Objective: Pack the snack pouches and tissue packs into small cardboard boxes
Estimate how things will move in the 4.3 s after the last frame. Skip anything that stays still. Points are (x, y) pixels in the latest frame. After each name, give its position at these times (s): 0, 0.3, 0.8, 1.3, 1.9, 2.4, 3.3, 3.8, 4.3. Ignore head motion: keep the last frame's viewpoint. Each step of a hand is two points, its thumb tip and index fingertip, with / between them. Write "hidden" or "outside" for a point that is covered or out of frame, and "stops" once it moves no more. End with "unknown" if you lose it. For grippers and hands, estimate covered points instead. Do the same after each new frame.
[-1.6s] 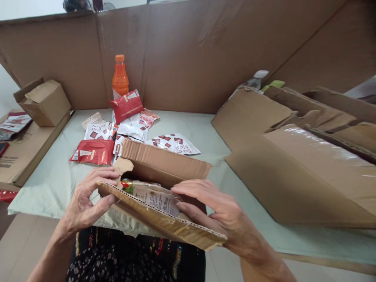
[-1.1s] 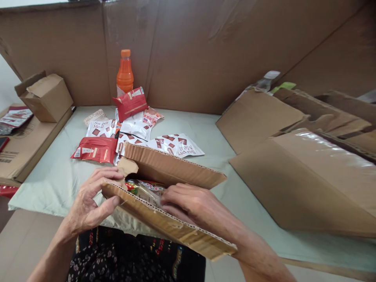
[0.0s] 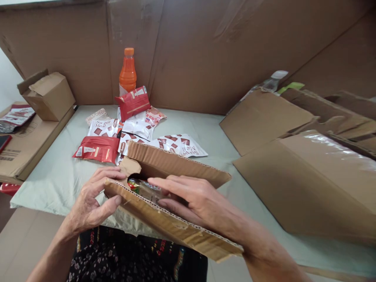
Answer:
clear printed snack pouch: (147, 192) (141, 186) (140, 185) (149, 191) (162, 198) (162, 198) (162, 198) (162, 198) hidden
left hand: (122, 196)/(127, 187) (121, 196)/(126, 185) (121, 196)/(126, 186) (120, 196)/(126, 185) (120, 195)/(127, 185) (119, 195)/(126, 185) (120, 194)/(127, 183) (118, 186)/(117, 163) (120, 186)/(111, 154)
right hand: (158, 197)/(145, 185) (153, 202)/(138, 205) (155, 198)/(144, 205) (166, 195)/(154, 199) (205, 204)/(194, 200) (215, 230)/(196, 208) (240, 257)/(206, 218) (208, 222)/(198, 213) (202, 217)/(223, 183)

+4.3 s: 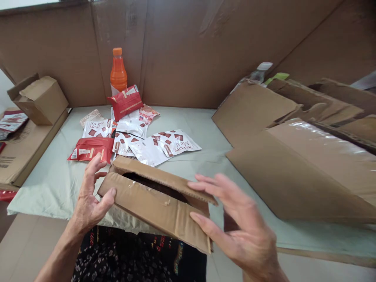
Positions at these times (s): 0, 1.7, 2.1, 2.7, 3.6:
small taped cardboard box: (159, 202) (141, 196) (127, 195) (24, 163) (14, 127)
left hand: (113, 186)/(102, 155) (116, 230)/(117, 186) (103, 239)/(107, 189) (5, 196)/outside (37, 159)/(7, 146)

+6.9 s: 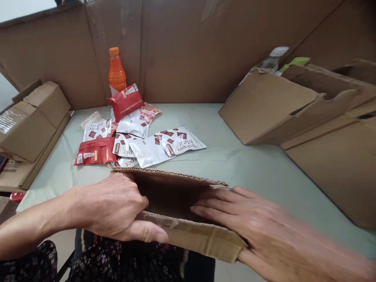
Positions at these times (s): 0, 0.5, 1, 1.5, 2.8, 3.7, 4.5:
small cardboard box with notched flaps: (179, 213) (165, 211) (160, 205) (158, 207) (158, 203) (159, 210) (163, 211)
red snack pouch: (96, 152) (96, 152) (96, 152) (96, 152) hidden hidden (171, 198)
left hand: (171, 246)/(130, 221) (99, 203)/(109, 197) (108, 200)/(112, 185) (119, 221)/(115, 176) unknown
right hand: (223, 219)/(183, 209) (215, 216)/(185, 199) (221, 211)/(186, 187) (194, 212)/(185, 176) (197, 213)/(184, 186) (235, 198)/(217, 185) (211, 200)/(198, 191)

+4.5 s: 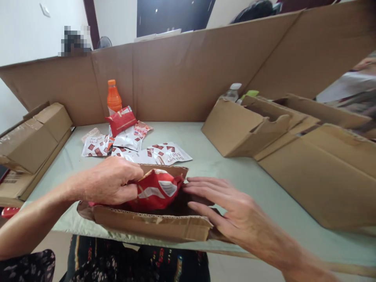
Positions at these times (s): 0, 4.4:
small cardboard box with notched flaps: (153, 210) (161, 232)
red snack pouch: (154, 190) (161, 235)
white Super Meal pouch: (147, 157) (215, 182)
left hand: (130, 187)/(126, 190) (123, 256)/(137, 252)
right hand: (189, 198)/(181, 193) (226, 199)/(217, 199)

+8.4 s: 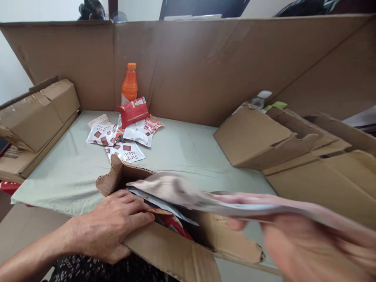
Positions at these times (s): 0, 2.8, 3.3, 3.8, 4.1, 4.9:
small cardboard box with notched flaps: (170, 227) (167, 219) (169, 212) (167, 198) (165, 201) (164, 206)
red snack pouch: (170, 222) (169, 222) (159, 215) stops
white Super Meal pouch: (235, 202) hidden (157, 187) stops
left hand: (127, 244)/(157, 224) (127, 242)/(159, 223) (120, 229)/(137, 204) (128, 230)/(126, 179) (128, 213)/(133, 184) (127, 210)/(132, 187)

